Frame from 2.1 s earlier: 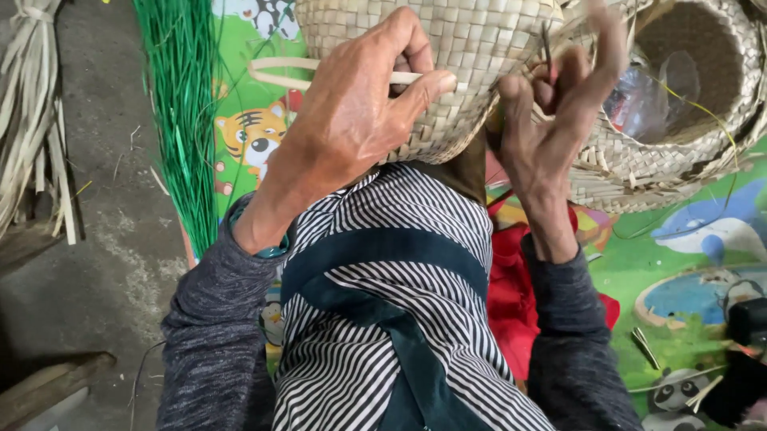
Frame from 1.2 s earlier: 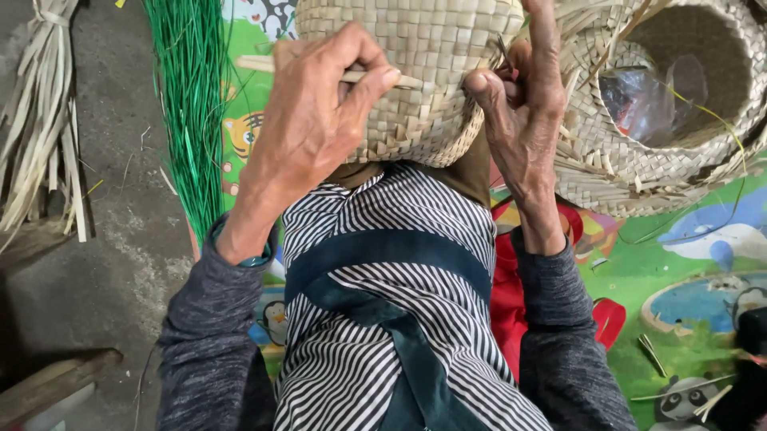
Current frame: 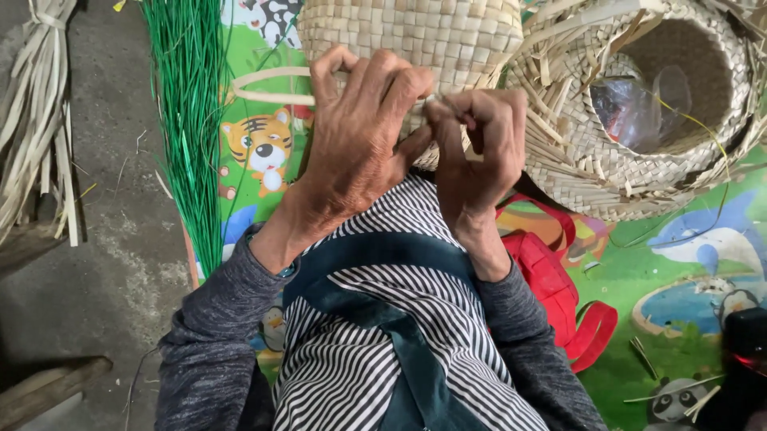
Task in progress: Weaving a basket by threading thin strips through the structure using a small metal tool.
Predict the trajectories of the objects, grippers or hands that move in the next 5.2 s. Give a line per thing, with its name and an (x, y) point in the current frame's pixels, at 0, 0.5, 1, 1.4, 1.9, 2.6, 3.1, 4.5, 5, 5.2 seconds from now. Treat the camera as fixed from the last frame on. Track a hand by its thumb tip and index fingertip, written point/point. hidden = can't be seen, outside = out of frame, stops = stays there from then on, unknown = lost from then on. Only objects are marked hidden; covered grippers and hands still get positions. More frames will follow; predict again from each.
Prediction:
small unfinished woven basket: (413, 60) (412, 59) (413, 64) (407, 66) (411, 63) (405, 60) (408, 64) (422, 77) (438, 113) (440, 115)
thin pale weaving strip: (276, 96) (450, 99) (533, 93) (506, 98) (590, 99) (141, 87) (220, 10) (145, 82) (198, 71) (207, 41)
small metal weaving tool: hidden hidden hidden hidden (672, 108) outside (451, 63) (455, 95) (470, 101) (468, 101)
left hand: (441, 117)/(431, 81) (434, 114)/(431, 76) (434, 110)/(416, 65) (430, 114)/(413, 73) (427, 114)/(410, 79) (379, 50)/outside (379, 36)/outside (394, 87)/(402, 4) (410, 99)/(420, 45) (418, 101)/(431, 55)
right hand: (429, 106)/(454, 102) (500, 104)/(499, 118) (487, 128)/(498, 88) (481, 98)/(473, 96) (636, 102)/(629, 111) (526, 53)/(506, 53) (498, 93)/(475, 68) (474, 101)/(471, 94) (487, 111)/(485, 97) (479, 109)/(481, 106)

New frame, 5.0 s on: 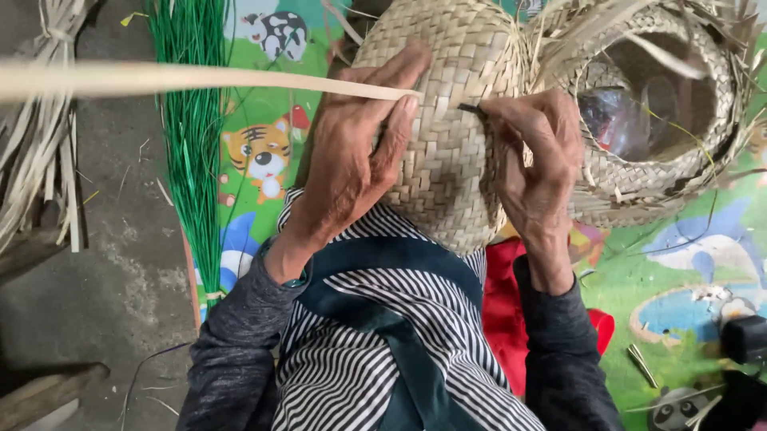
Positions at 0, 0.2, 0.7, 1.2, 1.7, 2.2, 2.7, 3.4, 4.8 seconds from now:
small unfinished woven basket: (441, 120) (443, 122) (432, 120) (441, 122) (452, 125) (452, 126) (451, 126) (453, 126) (444, 138)
thin pale weaving strip: (216, 77) (225, 49) (341, 69) (331, 98) (381, 123) (385, 122) (378, 117) (389, 118) (578, 136)
small metal weaving tool: (471, 109) (470, 109) (472, 106) (474, 114) (479, 117) (479, 116) (481, 118) (506, 134) hidden
left hand: (415, 106)/(425, 56) (423, 108)/(436, 65) (178, 16)/outside (338, 88)/(332, 95) (412, 98)/(388, 115) (417, 94)/(390, 115) (424, 99)/(399, 114) (434, 104)/(412, 107) (447, 127)/(515, 71)
right hand: (487, 119)/(486, 105) (480, 117)/(482, 114) (499, 119)/(482, 115) (474, 119)/(501, 119) (469, 120)/(510, 126) (465, 117)/(513, 130) (465, 118)/(517, 134) (476, 129)/(512, 146) (578, 147)/(572, 106)

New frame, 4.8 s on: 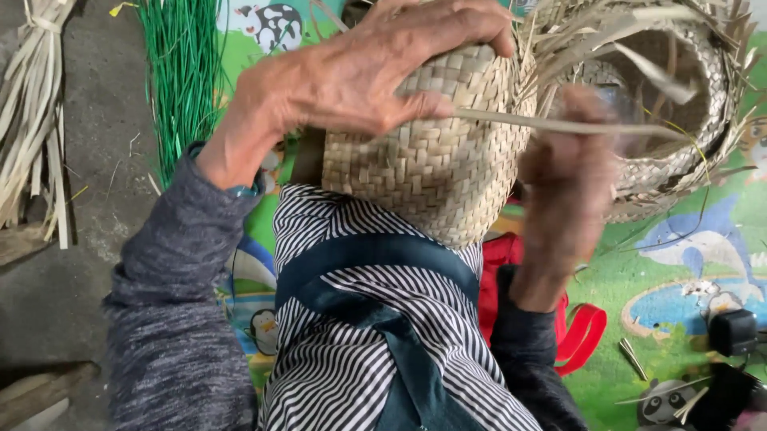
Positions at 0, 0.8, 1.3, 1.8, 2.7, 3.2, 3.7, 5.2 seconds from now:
small unfinished woven basket: (431, 132) (430, 126) (435, 125) (432, 125) (423, 127) (414, 129) (409, 126) (412, 132)
thin pale weaving strip: (563, 126) (576, 113) (559, 108) (522, 65) (556, 129) (515, 55) hidden (273, 70)
small metal weaving tool: hidden (699, 133) (566, 70) (529, 78) (468, 92) (451, 110) (420, 116) (473, 113)
left hand: (434, 121)/(499, 61) (422, 113)/(503, 50) (441, 132)/(504, 55) (454, 88)/outside (446, 84)/(471, 9) (427, 75)/(451, 15) unknown
right hand: (565, 138)/(558, 97) (647, 103)/(610, 97) (551, 87)/(533, 99) (551, 96)/(533, 88) (505, 103)/(487, 89) (483, 139)/(463, 111) (434, 123)/(439, 114) (437, 116)/(474, 125)

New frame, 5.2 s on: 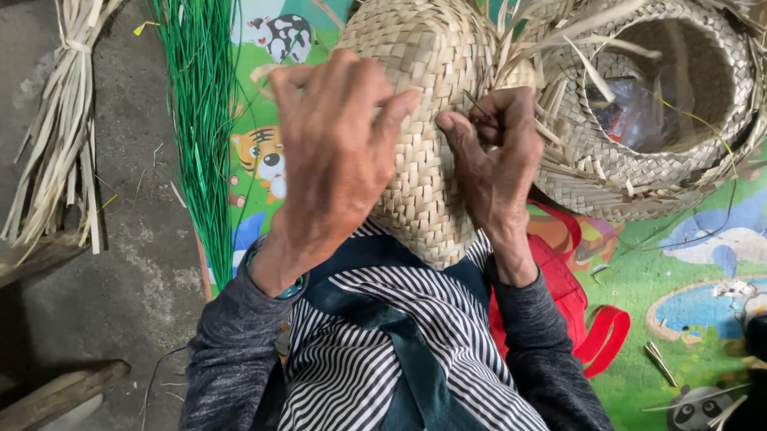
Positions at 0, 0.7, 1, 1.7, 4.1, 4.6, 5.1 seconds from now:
small unfinished woven basket: (413, 129) (427, 121) (424, 128) (403, 125) (234, 58) (259, 104) (276, 135)
thin pale weaving strip: (266, 74) (247, 63) (248, 74) (533, 86) outside outside (331, 35)
small metal weaving tool: (478, 107) (422, 127) (451, 107) (446, 116) hidden hidden hidden
left hand: (422, 88)/(393, 94) (415, 87)/(445, 36) (413, 87)/(439, 43) (424, 82)/(441, 31) outside unknown
right hand: (442, 112)/(479, 119) (431, 112)/(437, 79) (440, 111)/(436, 99) (487, 103)/(481, 61) (385, 97)/(403, 85) (454, 55)/(476, 42) (507, 183)/(525, 166)

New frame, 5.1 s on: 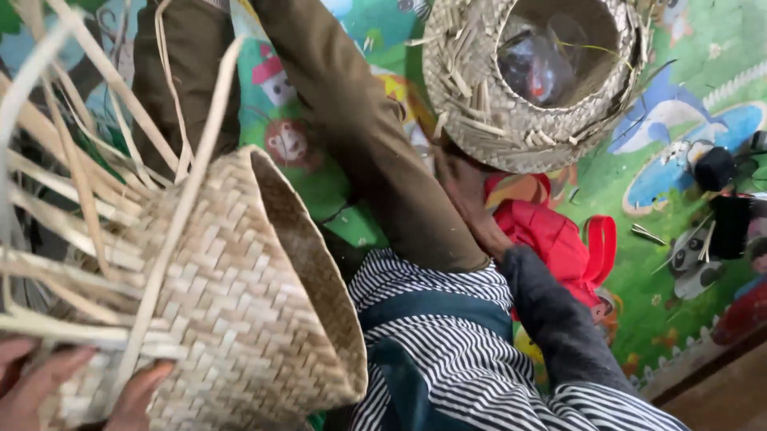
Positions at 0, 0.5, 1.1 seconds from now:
small unfinished woven basket: (204, 305) (200, 300) (183, 295)
thin pale weaving strip: (189, 198) (54, 252) outside
left hand: (133, 388)/(94, 355) (119, 350)/(89, 374) (43, 337)/(42, 365)
right hand: (436, 176)/(440, 153) (387, 122)/(390, 97) (332, 83)/(335, 70)

